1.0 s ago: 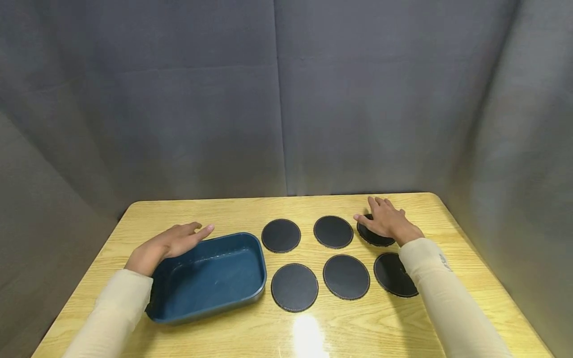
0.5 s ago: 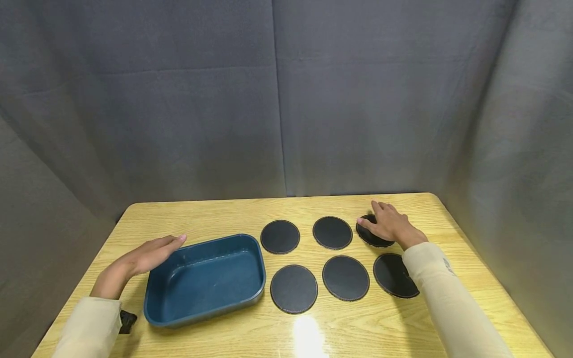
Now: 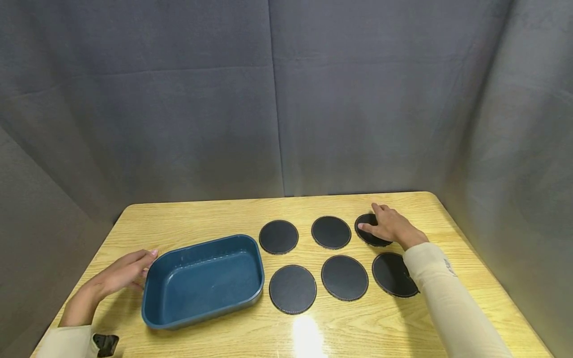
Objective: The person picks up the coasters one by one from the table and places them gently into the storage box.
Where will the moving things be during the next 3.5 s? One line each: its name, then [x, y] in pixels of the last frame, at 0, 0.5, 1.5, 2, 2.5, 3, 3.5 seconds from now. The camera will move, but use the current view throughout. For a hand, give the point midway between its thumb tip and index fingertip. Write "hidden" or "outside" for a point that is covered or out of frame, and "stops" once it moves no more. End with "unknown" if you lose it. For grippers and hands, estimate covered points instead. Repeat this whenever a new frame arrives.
left hand: [168, 250] [157, 271] [157, 283] [158, 283] [160, 280] stops
right hand: [363, 212] [366, 221] [367, 222] [368, 222] [374, 221] [376, 220] [376, 215]

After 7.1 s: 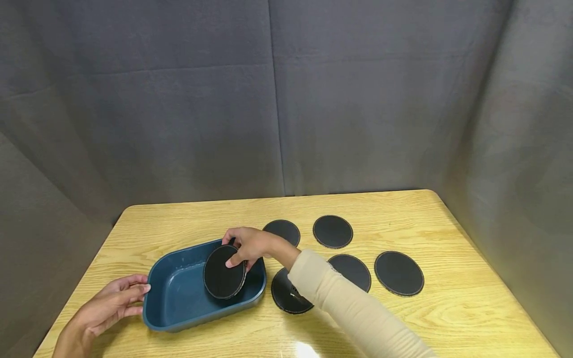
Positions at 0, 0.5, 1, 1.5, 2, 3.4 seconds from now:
round black coaster: [225, 272] [221, 279] [220, 283] [223, 285] stops
right hand: [230, 253] [226, 261] [227, 265] [230, 264] [231, 266] [282, 184]

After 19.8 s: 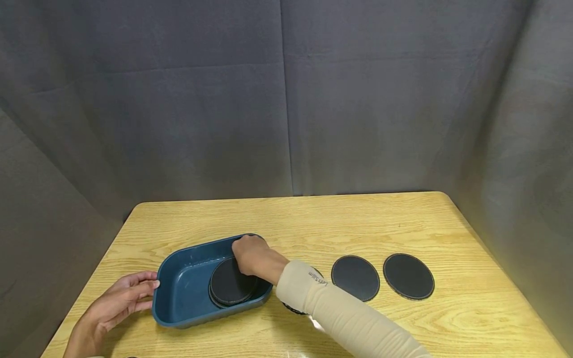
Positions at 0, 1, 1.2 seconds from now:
right hand: [245, 256] [260, 230] [271, 234]

